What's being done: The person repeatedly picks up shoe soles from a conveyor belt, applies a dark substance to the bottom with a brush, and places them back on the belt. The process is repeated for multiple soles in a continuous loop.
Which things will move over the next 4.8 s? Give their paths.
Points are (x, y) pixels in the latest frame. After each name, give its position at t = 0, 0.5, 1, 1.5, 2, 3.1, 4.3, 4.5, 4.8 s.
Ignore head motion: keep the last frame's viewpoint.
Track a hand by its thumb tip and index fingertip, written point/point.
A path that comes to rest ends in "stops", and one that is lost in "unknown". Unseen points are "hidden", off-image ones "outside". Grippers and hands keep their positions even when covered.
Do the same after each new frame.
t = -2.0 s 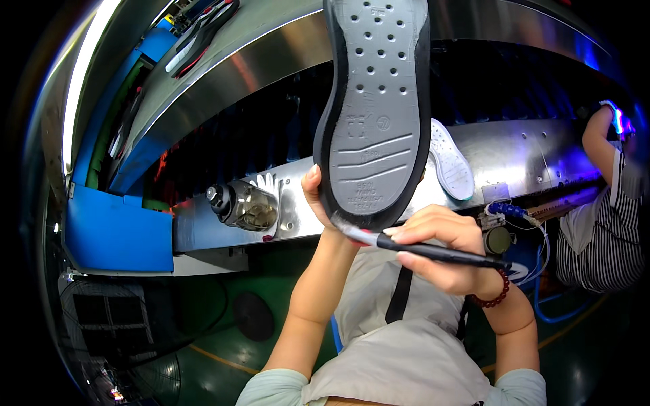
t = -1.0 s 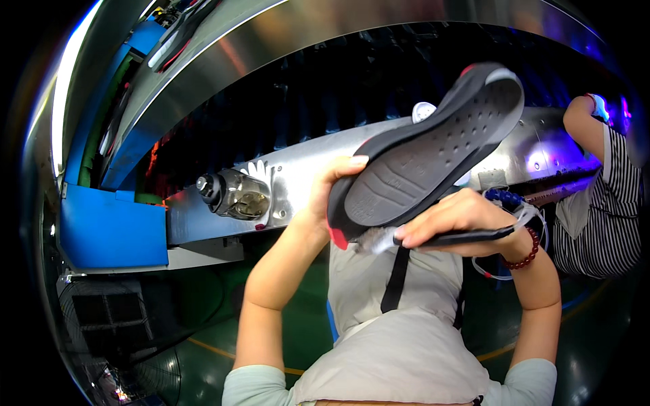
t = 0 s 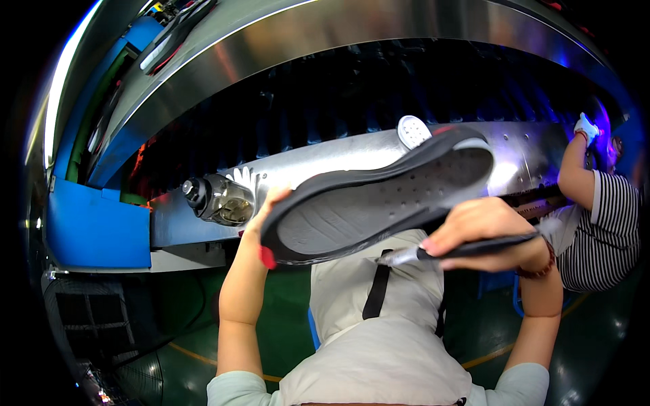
black-handled glue brush: (457, 249) (432, 156) (402, 242) (423, 195) (427, 221) (439, 239) (477, 242) (475, 220) (484, 214)
gray and black sole with red tip: (378, 201) (382, 193) (359, 183) (378, 191) (347, 156) (397, 137) (382, 224) (380, 217) (372, 217)
left hand: (281, 180)/(318, 182) (332, 168)/(389, 168) (312, 164)/(361, 155) (321, 169)/(376, 157) (286, 159)/(339, 129) (314, 182)/(360, 163) (311, 217)/(339, 216) (293, 217)/(323, 215) (283, 216)/(313, 216)
right hand: (444, 265)/(437, 253) (423, 157)/(421, 148) (388, 237)/(387, 224) (400, 205)/(393, 190) (416, 233)/(407, 216) (430, 256)/(422, 236) (464, 253)/(454, 244) (468, 237)/(460, 226) (475, 230)/(468, 219)

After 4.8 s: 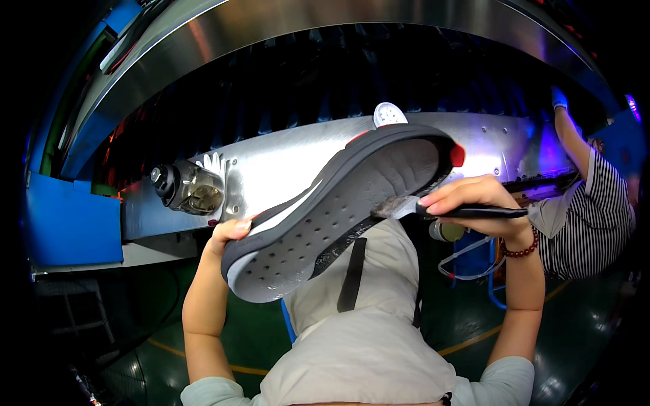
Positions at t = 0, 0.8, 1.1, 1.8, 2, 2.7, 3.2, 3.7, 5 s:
black-handled glue brush: (454, 210) (427, 178) (412, 227) (464, 182) (452, 175) (448, 186) (456, 184) (477, 177) (394, 204)
gray and black sole with red tip: (340, 211) (354, 197) (355, 186) outside outside stops
gray and black sole with red tip: hidden hidden outside outside outside outside outside (359, 176) (349, 202)
left hand: (251, 210)/(281, 210) (291, 203)/(321, 203) (300, 195)/(333, 193) outside outside outside outside (308, 219)/(339, 186) (278, 165)/(335, 139)
right hand: (445, 226)/(437, 215) (415, 184)/(406, 173) (417, 226)/(409, 211) (474, 183)/(468, 173) (464, 176)/(458, 169) (449, 191)/(448, 181) (456, 186)/(458, 179) (476, 178)/(476, 169) (376, 215)/(367, 200)

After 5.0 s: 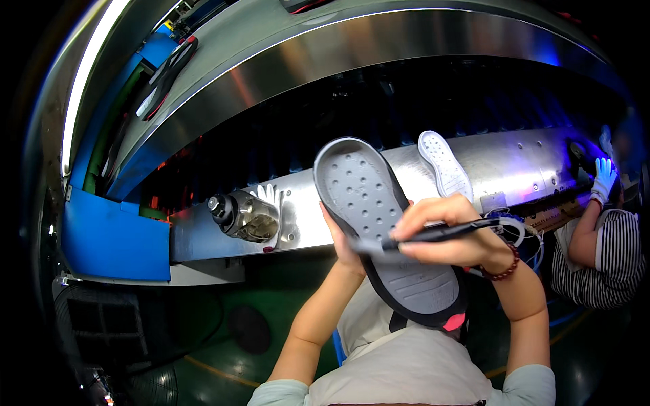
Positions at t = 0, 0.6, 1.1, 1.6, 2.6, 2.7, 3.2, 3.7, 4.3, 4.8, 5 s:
black-handled glue brush: (425, 235) (434, 252) (457, 241) (442, 239) (432, 254) (435, 250) (438, 261) (447, 249) (470, 217) (435, 184) (429, 162)
gray and black sole with red tip: (386, 233) (357, 205) (351, 195) (362, 153) (378, 151) (382, 155) (420, 203) (407, 228) (396, 218) (385, 215) (396, 217)
left hand: (321, 202)/(372, 177) (281, 191)/(337, 155) (262, 180)/(312, 144) (282, 223)/(335, 167) (306, 189)/(343, 165) (307, 190)/(344, 166) (371, 187)/(401, 178) (370, 199)/(395, 201) (331, 205)/(360, 200) (339, 188)/(395, 183) (347, 191)/(403, 185)
right hand: (409, 246)/(401, 233) (427, 264)/(418, 250) (453, 260)/(448, 246) (452, 251)/(446, 233) (431, 260)/(423, 247) (430, 262)/(423, 249) (435, 276)/(427, 265) (444, 267)/(433, 258) (462, 238)/(455, 227) (430, 187)/(426, 177) (415, 169)/(413, 159)

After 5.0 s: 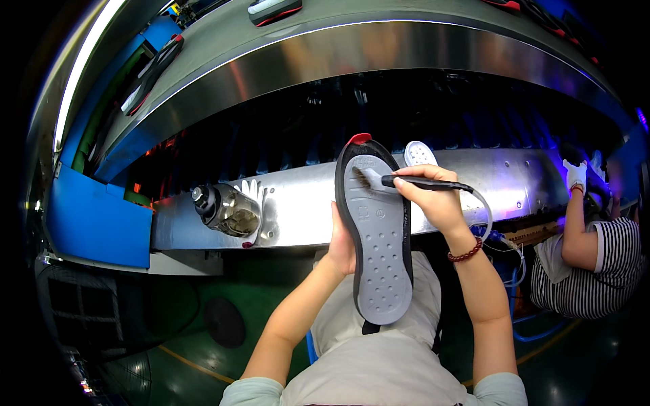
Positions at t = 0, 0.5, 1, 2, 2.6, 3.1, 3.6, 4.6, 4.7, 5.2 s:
black-handled glue brush: (411, 182) (418, 224) (410, 245) (446, 261) (437, 274) (442, 280) (464, 246) (471, 230) (440, 225) (414, 181)
gray and black sole with red tip: (376, 229) (363, 228) (347, 213) (298, 182) (399, 170) (410, 243) (389, 240) (369, 228) (386, 216) (358, 209)
left hand: (331, 201)/(385, 199) (320, 200)/(378, 196) (299, 196)/(362, 178) (247, 182)/(332, 137) (337, 212)/(382, 206) (387, 233)/(401, 244) (350, 229)/(367, 241) (339, 228)/(354, 228) (361, 220)/(376, 225) (365, 214)/(384, 215)
right hand: (397, 188)/(396, 178) (407, 237)/(405, 225) (401, 254)/(394, 239) (432, 277)/(426, 264) (428, 291)/(422, 275) (442, 293)/(431, 288) (456, 260)/(449, 253) (458, 241)/(451, 233) (425, 229)/(427, 233) (394, 187)/(399, 200)

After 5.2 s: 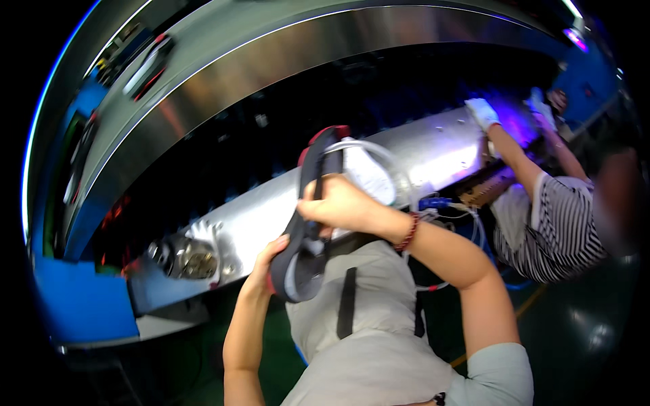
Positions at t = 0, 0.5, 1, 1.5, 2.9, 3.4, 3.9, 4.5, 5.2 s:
black-handled glue brush: (319, 193) (347, 185) (377, 195) (393, 190) (403, 215) (380, 189) (411, 145) (444, 128) (375, 95)
gray and black sole with red tip: (308, 218) (313, 209) (298, 211) (303, 237) (165, 49) stops
gray and black sole with red tip: hidden outside outside outside outside outside (291, 28) (288, 154) (366, 161)
left hand: (283, 239)/(309, 230) (282, 234)/(308, 220) (267, 236)/(293, 220) (272, 275)/(300, 261) outside (277, 6)/(271, 5) (268, 34)/(260, 33) (259, 185)/(296, 163) (307, 136)/(354, 125)
right hand: (299, 206)/(310, 216) (332, 184)/(336, 173) (390, 174)/(370, 191) (414, 175)/(396, 183) (408, 207)/(396, 208) (392, 182)/(380, 186) (419, 138)/(407, 140) (443, 128)/(441, 124) (373, 97)/(368, 95)

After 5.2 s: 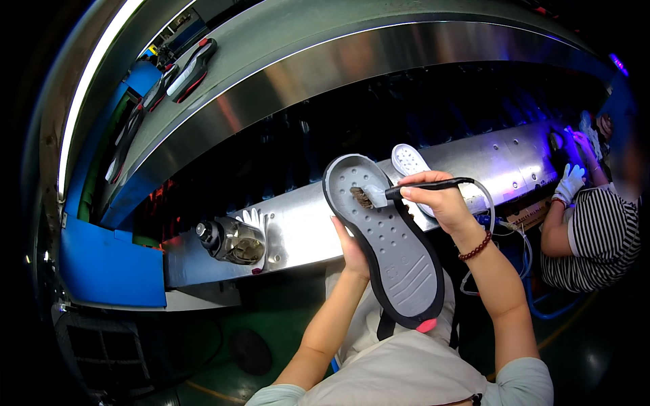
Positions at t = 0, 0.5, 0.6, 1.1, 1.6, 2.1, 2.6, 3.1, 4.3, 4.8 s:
black-handled glue brush: (408, 190) (395, 228) (407, 259) (416, 239) (424, 228) (443, 259) (445, 272) (434, 248) (424, 264) (446, 290)
gray and black sole with red tip: (386, 242) (378, 231) (353, 228) (377, 244) (358, 221) (342, 212) (335, 206) (363, 171) (382, 183) (409, 244)
left hand: (330, 217)/(379, 201) (327, 217)/(365, 199) (307, 216)/(345, 195) (318, 217)/(359, 193) (287, 221)/(325, 176) (269, 214)/(317, 161) (255, 207)/(304, 156) (288, 251)/(333, 194) (309, 226)/(348, 197) (363, 235)/(385, 232)
right hand: (405, 193)/(400, 185) (386, 229)/(383, 219) (395, 261)/(391, 252) (400, 247)/(393, 234) (412, 242)/(406, 231) (430, 271)/(423, 261) (439, 282)/(432, 271) (442, 255)/(433, 240) (417, 291)/(408, 280) (432, 301)/(423, 296)

